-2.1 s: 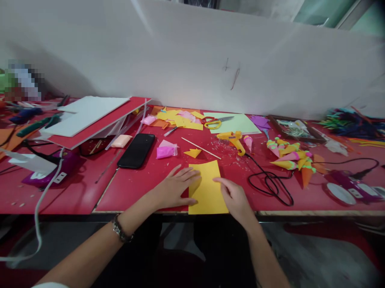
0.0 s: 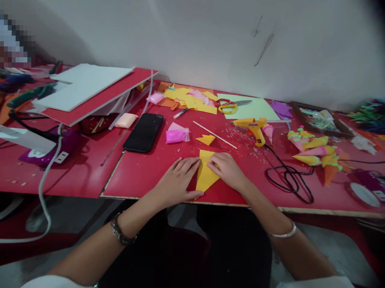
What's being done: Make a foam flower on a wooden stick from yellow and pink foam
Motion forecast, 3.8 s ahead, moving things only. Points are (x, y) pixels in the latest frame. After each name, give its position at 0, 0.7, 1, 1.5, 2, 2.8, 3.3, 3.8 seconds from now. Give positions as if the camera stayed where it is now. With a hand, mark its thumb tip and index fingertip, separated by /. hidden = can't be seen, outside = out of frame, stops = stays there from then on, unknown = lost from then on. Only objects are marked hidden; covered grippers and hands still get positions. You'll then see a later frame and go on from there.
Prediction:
yellow rectangular sheet: (206, 170) (207, 171) (210, 169) (212, 170) (211, 171) (208, 189) (205, 185) (205, 180)
left hand: (203, 193)/(202, 161) (199, 198)/(206, 173) (199, 198)/(205, 171) unknown
right hand: (208, 164)/(210, 167) (208, 163)/(210, 166) (213, 180)/(204, 175) (230, 187)/(219, 180) (231, 177)/(223, 163) (222, 207)/(215, 191) (215, 201)/(207, 193) (209, 187)/(211, 183)

